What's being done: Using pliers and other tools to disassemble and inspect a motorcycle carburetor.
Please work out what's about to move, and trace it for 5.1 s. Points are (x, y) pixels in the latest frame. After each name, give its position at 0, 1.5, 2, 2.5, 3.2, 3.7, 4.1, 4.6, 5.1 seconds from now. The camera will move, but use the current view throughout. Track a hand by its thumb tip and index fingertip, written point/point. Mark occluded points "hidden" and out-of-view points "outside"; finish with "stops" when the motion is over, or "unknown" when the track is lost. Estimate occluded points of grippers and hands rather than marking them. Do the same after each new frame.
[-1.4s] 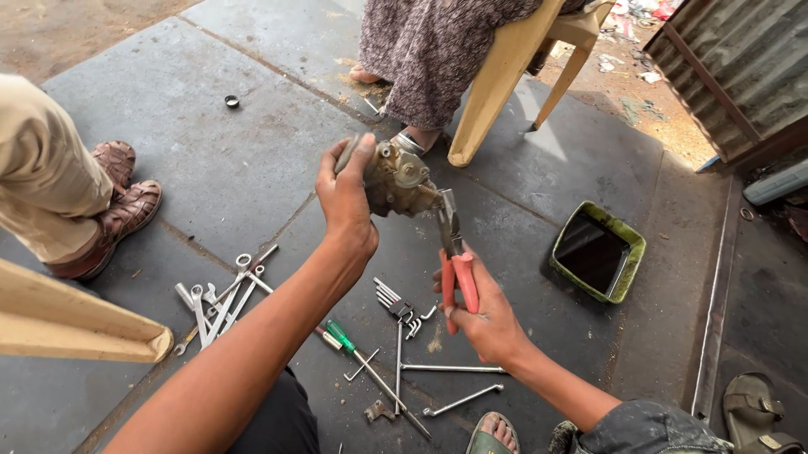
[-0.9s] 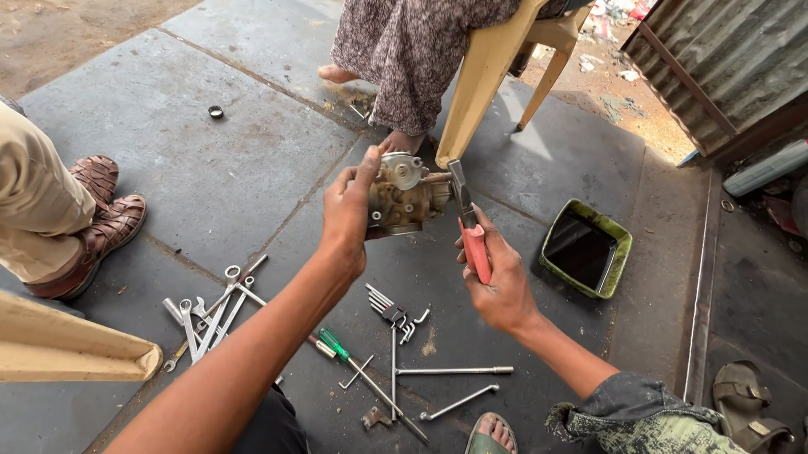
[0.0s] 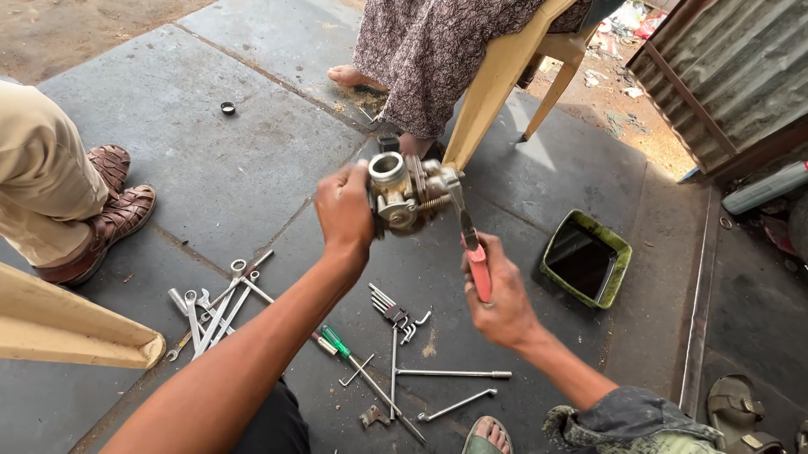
metal motorcycle carburetor: (404, 192) (402, 194) (399, 216) (404, 190) (392, 194) (395, 222) (403, 198) (401, 219) (403, 197)
red-handled pliers: (471, 242) (442, 277) (469, 242) (452, 266) (451, 264) (465, 253) (448, 272) (472, 250) (451, 272)
left hand: (361, 163)/(378, 185) (369, 158)/(367, 167) (372, 179)/(386, 200) (370, 158)/(362, 168) (356, 163)/(350, 183) (372, 187)/(384, 205) (370, 166)/(360, 175) (375, 173)/(393, 205) (371, 161)/(370, 168)
right hand: (468, 282)/(466, 240) (439, 339)/(423, 290) (478, 276)/(473, 224) (445, 327)/(432, 282) (449, 323)/(440, 277) (476, 290)/(468, 237) (444, 337)/(431, 288) (484, 287)/(476, 235) (453, 334)/(434, 293)

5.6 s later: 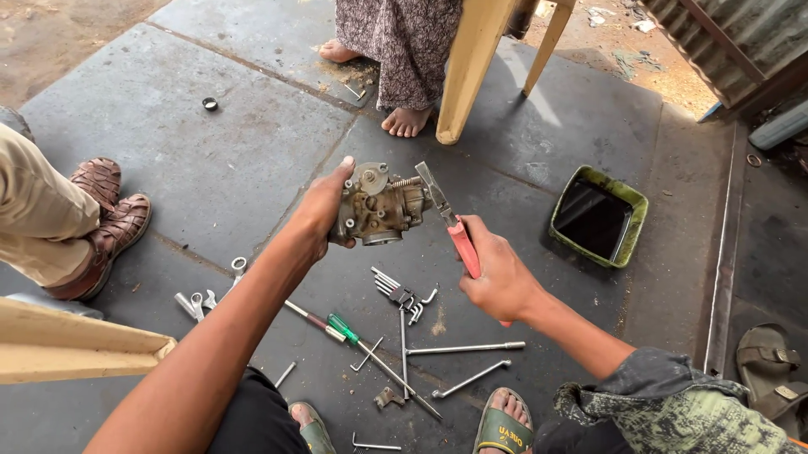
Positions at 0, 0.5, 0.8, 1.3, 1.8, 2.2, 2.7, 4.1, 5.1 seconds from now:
metal motorcycle carburetor: (379, 206) (378, 208) (372, 196) (364, 199) (363, 182) (373, 209) (367, 191) (367, 211) (364, 209)
red-handled pliers: (453, 224) (448, 231) (444, 236) (435, 234) (428, 250) (445, 229) (446, 239) (442, 242) (440, 242)
left hand: (348, 158)/(361, 186) (347, 167)/(363, 197) (328, 157)/(344, 174) (331, 160)/(343, 173) (331, 155)/(327, 151) (340, 173)/(354, 187) (324, 153)/(334, 160) (331, 173)/(340, 181) (329, 170)/(339, 171)
right hand: (468, 276)/(456, 227) (455, 293)/(438, 249) (455, 290)/(448, 235) (444, 290)/(436, 239) (436, 310)/(415, 272) (461, 274)/(448, 222) (451, 303)/(440, 251) (458, 297)/(449, 249) (448, 302)/(442, 256)

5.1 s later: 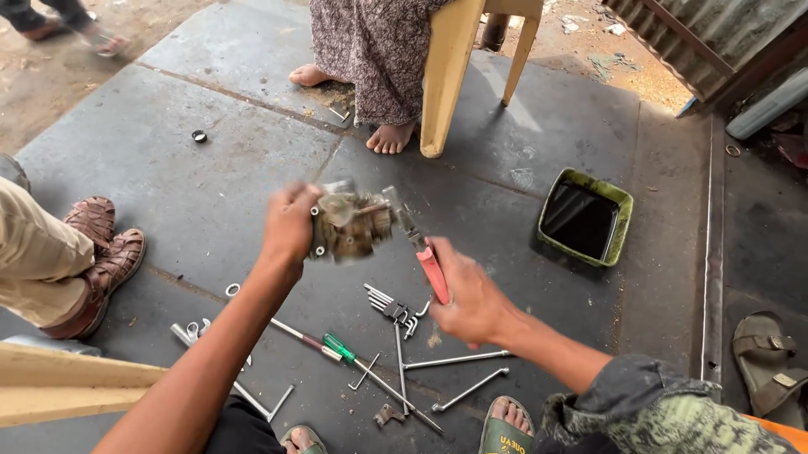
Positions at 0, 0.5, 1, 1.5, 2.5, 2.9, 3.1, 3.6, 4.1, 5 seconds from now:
metal motorcycle carburetor: (350, 223) (360, 195) (349, 224) (362, 208) (394, 217) (414, 241) (412, 236) (410, 244) (369, 236) (364, 244)
red-handled pliers: (424, 251) (425, 253) (424, 247) (454, 209) (484, 174) (482, 165) (488, 171) (486, 180) (475, 253) (454, 251)
left hand: (313, 188)/(324, 188) (328, 172)/(324, 169) (308, 191)/(317, 202) (320, 176)/(324, 173) (368, 192)/(376, 194) (404, 228)/(409, 194) (411, 229)/(407, 185) (417, 244)/(412, 192) (345, 197)/(371, 198) (355, 204)/(366, 231)
right hand: (435, 309)/(427, 264) (433, 312)/(414, 280) (446, 301)/(433, 259) (441, 266)/(426, 229) (441, 200)/(459, 195) (443, 192)/(448, 186) (445, 183)/(459, 183) (449, 192)/(454, 171) (463, 273)/(452, 268) (454, 277)/(449, 248)

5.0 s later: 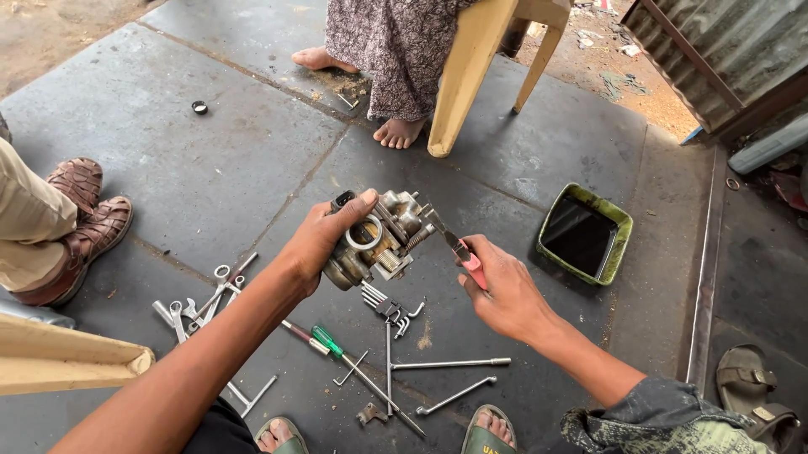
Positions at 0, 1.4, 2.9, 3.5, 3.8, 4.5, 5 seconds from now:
metal motorcycle carburetor: (375, 238) (371, 249) (377, 251) (373, 224) (379, 274) (365, 242) (375, 231)
red-handled pliers: (465, 255) (458, 255) (463, 261) (459, 259) (463, 275) (453, 274) (449, 275)
left hand: (372, 197)/(378, 226) (358, 187)/(390, 232) (367, 198)/(390, 240) (385, 219)/(363, 172) (380, 213)/(400, 247) (360, 201)/(363, 220) (373, 213)/(356, 198)
right hand: (462, 281)/(460, 251) (448, 270)/(451, 247) (451, 275)/(456, 258) (450, 286)/(461, 272) (449, 280)/(444, 258) (439, 293)/(449, 279) (436, 303)/(451, 291)

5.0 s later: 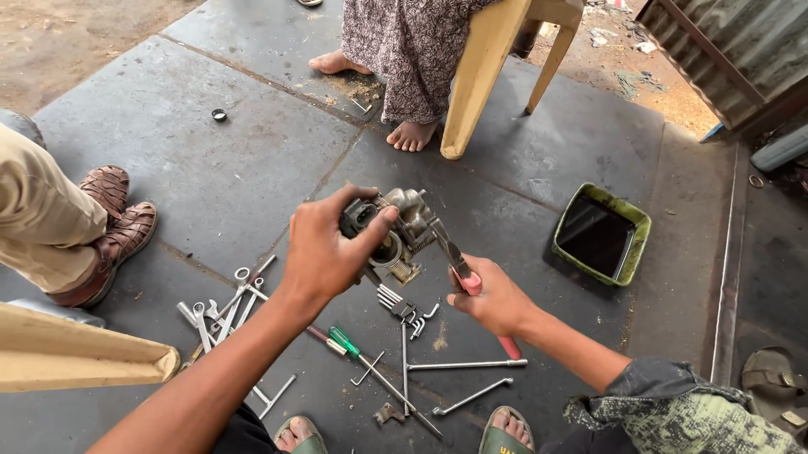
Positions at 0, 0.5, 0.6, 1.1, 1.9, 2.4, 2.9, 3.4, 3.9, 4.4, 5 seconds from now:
metal motorcycle carburetor: (393, 231) (388, 266) (385, 252) (393, 275) (380, 256) (389, 268) (396, 235) (394, 241) (409, 254) (400, 239) (415, 267)
red-handled pliers: (465, 275) (466, 276) (464, 281) (474, 279) (456, 274) (467, 269) (463, 275) (465, 278) (480, 259) (479, 274) (521, 227)
left hand: (391, 213)/(374, 199) (384, 204)/(402, 243) (380, 208)/(380, 234) (394, 213)/(404, 249) (376, 202)/(386, 239) (386, 211)/(399, 248) (395, 211)/(378, 204) (390, 213)/(380, 209) (396, 226)/(402, 208) (387, 221)/(389, 194) (400, 200)/(426, 241)
right hand: (452, 303)/(467, 291) (453, 280)/(465, 271) (453, 303)/(467, 293) (465, 279)/(465, 266) (445, 292)/(455, 289) (451, 275)/(462, 257) (444, 298)/(462, 294) (446, 299)/(466, 294) (474, 252)/(471, 237) (463, 283)/(478, 277) (481, 221)/(487, 202)

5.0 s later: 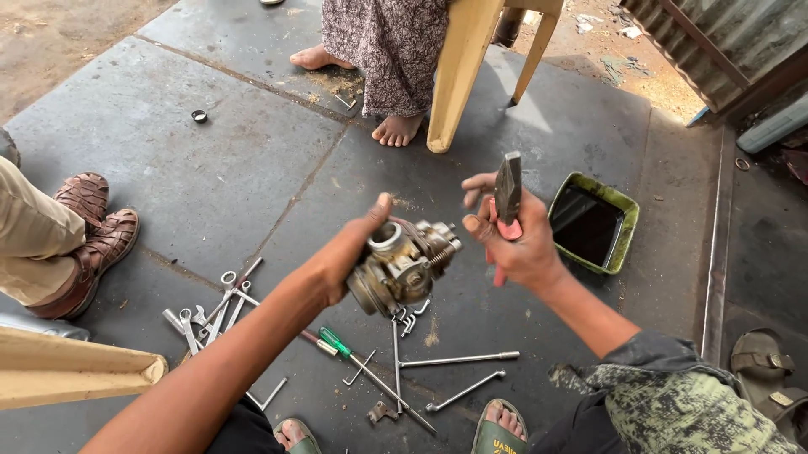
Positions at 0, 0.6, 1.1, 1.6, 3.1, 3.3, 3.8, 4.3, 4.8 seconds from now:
metal motorcycle carburetor: (401, 264) (410, 194) (400, 170) (403, 173) (353, 201) (319, 214) (317, 220) (337, 213) (339, 204)
red-handled pliers: (506, 219) (499, 183) (464, 173) (449, 169) (404, 337) (395, 325) (384, 314) (402, 316) (388, 335)
left hand: (383, 197)/(413, 237) (340, 157)/(413, 196) (391, 142)/(387, 161) (397, 134)/(397, 146) (304, 141)/(335, 156) (263, 157)/(300, 170) (271, 164)/(292, 179) (295, 157)/(307, 173) (280, 151)/(325, 154)
right hand: (466, 215)/(471, 195) (454, 187)/(470, 172) (428, 168)/(450, 165) (415, 187)/(435, 160) (463, 401)/(408, 334) (444, 401)/(394, 325) (427, 397)/(392, 305) (434, 385)/(393, 336) (431, 410)/(369, 367)

